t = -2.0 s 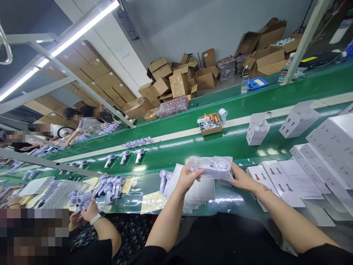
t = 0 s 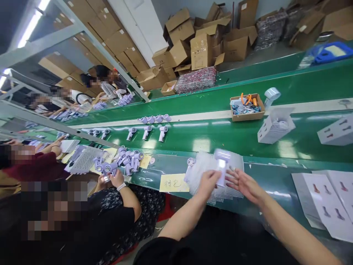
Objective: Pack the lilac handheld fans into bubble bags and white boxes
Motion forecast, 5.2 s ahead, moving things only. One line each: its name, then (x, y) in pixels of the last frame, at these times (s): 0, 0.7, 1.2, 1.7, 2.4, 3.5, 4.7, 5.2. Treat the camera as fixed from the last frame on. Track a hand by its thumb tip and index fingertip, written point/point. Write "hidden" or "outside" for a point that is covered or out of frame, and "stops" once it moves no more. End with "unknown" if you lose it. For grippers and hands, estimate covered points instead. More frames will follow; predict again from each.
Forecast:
lilac handheld fan: (222, 166) (276, 212) (284, 220) (283, 213) (292, 216) (277, 181) (269, 129) (280, 124)
bubble bag: (231, 171) (254, 174) (260, 174) (268, 176) (293, 216) (278, 180) (269, 129) (280, 123)
white product box: (323, 202) (323, 202) (323, 202) (323, 202) (323, 202) (287, 182) (262, 129) (274, 127)
lilac handheld fan: hidden hidden hidden hidden hidden hidden (178, 171) (181, 162)
left hand: (216, 171)/(218, 178) (255, 185)/(256, 189) (263, 203)/(269, 202) (273, 201)/(275, 199) (300, 225)/(296, 211) (299, 204)/(297, 195) (177, 178)/(176, 175) (182, 168)/(184, 167)
right hand: (239, 171)/(233, 169) (282, 209)/(276, 200) (287, 211)/(280, 200) (288, 201)/(296, 205) (325, 223)/(318, 221) (314, 197)/(309, 180) (265, 139)/(270, 125) (245, 178)/(244, 176)

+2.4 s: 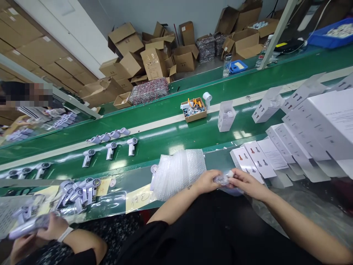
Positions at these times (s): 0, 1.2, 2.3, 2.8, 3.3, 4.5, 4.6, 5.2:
lilac handheld fan: (229, 184) (220, 161) (215, 124) (222, 119) stops
bubble bag: (228, 183) (221, 161) (214, 124) (222, 118) stops
white product box: (246, 165) (228, 160) (211, 125) (221, 122) stops
lilac handheld fan: hidden hidden (141, 184) (141, 174) (226, 174) (228, 189) stops
bubble bag: hidden hidden hidden (189, 168) (195, 168) (216, 168) (213, 163) (219, 178)
left hand: (225, 187)/(225, 179) (220, 172)/(219, 166) (139, 191)/(139, 188) (142, 178)/(145, 177) (198, 186)/(198, 186) (207, 174)/(208, 174) (211, 177)/(211, 177) (216, 180)/(217, 179)
right hand: (232, 179)/(233, 179) (232, 164)/(229, 154) (206, 132)/(207, 121) (194, 167)/(196, 167) (224, 170)/(225, 167) (223, 181)/(226, 178) (222, 180)/(227, 178) (228, 181)/(233, 186)

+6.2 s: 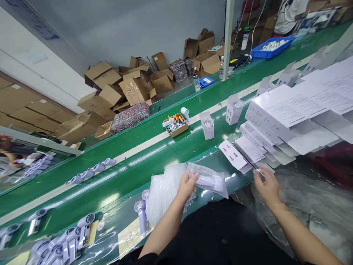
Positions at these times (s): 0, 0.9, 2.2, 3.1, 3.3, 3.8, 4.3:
lilac handheld fan: (207, 180) (203, 154) (197, 130) stops
bubble bag: (208, 180) (203, 153) (197, 130) stops
white product box: (234, 155) (207, 158) (197, 133) stops
lilac handheld fan: (141, 215) (141, 215) (133, 216) (217, 188) (219, 188) (215, 197) (213, 200)
bubble bag: hidden hidden (180, 182) (180, 182) (181, 178) (189, 175) (200, 178)
left hand: (198, 174)/(197, 173) (203, 154)/(203, 152) (135, 218)/(138, 224) (189, 198)/(187, 199) (189, 196)/(189, 197) (195, 186)/(196, 186) (199, 187)/(199, 187)
right hand: (255, 172)/(256, 169) (208, 147)/(208, 149) (183, 162)/(185, 161) (215, 184)/(212, 184) (216, 183)/(215, 184) (210, 191)/(208, 187) (205, 195)/(205, 191)

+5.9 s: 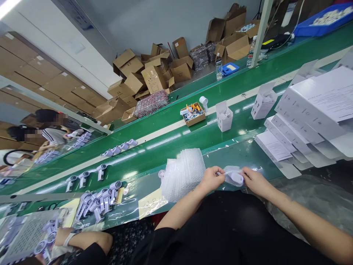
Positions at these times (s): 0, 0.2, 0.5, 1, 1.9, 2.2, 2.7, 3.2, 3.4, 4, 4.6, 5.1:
lilac handheld fan: (233, 177) (234, 174) (239, 174) (208, 162) (212, 148) (211, 151) (222, 153) (222, 152) (219, 155) (217, 156) (214, 134) (213, 119)
bubble bag: (233, 176) (234, 172) (239, 172) (210, 162) (212, 146) (211, 149) (222, 152) (221, 151) (219, 154) (216, 155) (214, 133) (212, 119)
white product box: (274, 146) (274, 146) (274, 146) (248, 154) (218, 159) (217, 160) (217, 159) (219, 157) (217, 160) (217, 152) (215, 134) (213, 122)
left hand: (223, 177)/(225, 175) (221, 168)/(222, 164) (236, 176)/(235, 168) (197, 152)/(198, 157) (213, 155)/(213, 146) (213, 156)/(211, 150) (218, 161)/(213, 148) (214, 159)/(213, 154) (216, 164)/(213, 153) (225, 164)/(220, 153) (149, 181)/(151, 182) (163, 181)/(162, 180)
right hand: (238, 174)/(242, 177) (247, 172)/(242, 165) (246, 163)/(244, 158) (258, 162)/(263, 164) (214, 164)/(211, 158) (216, 164)/(213, 157) (220, 164)/(218, 154) (219, 160)/(218, 153) (220, 163)/(217, 151) (221, 163)/(219, 151) unknown

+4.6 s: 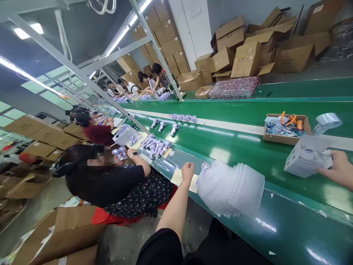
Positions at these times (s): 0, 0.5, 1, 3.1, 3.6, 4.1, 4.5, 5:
lilac handheld fan: (317, 183) (332, 160) (332, 160) hidden hidden hidden hidden hidden
bubble bag: (317, 182) (332, 159) (332, 159) hidden hidden hidden hidden hidden
lilac handheld fan: (205, 168) (203, 168) (271, 223) (272, 243) (234, 177) (263, 188) (296, 191) (273, 195)
bubble bag: hidden (248, 192) (250, 190) (271, 241) (233, 174) (263, 186) (300, 189) (273, 194)
white product box: hidden hidden hidden outside outside (277, 214) (281, 209) (279, 197)
left hand: (194, 164)/(195, 166) (204, 172)/(203, 170) (255, 216)/(253, 215) (263, 239)/(264, 234) (223, 171)/(222, 168) (256, 184)/(250, 182) (298, 197)/(299, 192) (282, 225)/(288, 207)

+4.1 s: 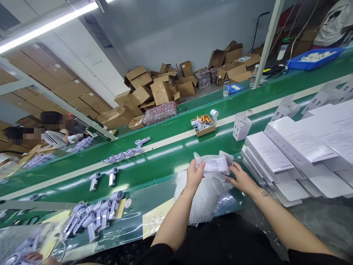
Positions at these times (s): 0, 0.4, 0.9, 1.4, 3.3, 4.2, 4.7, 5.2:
lilac handheld fan: (213, 166) (226, 154) (223, 166) (213, 140) (218, 131) stops
bubble bag: (213, 165) (227, 152) (223, 165) (213, 139) (218, 130) stops
white product box: (227, 175) (228, 170) (224, 164) (210, 143) (217, 136) stops
stack of bubble bags: (203, 194) (203, 194) (203, 194) (207, 185) (194, 190) (191, 188) stops
bubble bag: hidden hidden hidden hidden hidden (210, 181) (220, 184) (208, 190)
left hand: (205, 163)/(203, 165) (223, 154)/(222, 152) (230, 177)/(226, 165) (205, 172)/(206, 169) (184, 195)/(175, 190) (214, 197)/(213, 197) (208, 189)/(209, 186) (205, 208)/(205, 206)
right hand: (227, 177)/(227, 168) (224, 175)/(226, 165) (226, 176)/(226, 163) (215, 147)/(214, 137) (192, 193)/(196, 181) (222, 188)/(223, 185) (221, 184)/(226, 171) (219, 197)/(216, 186)

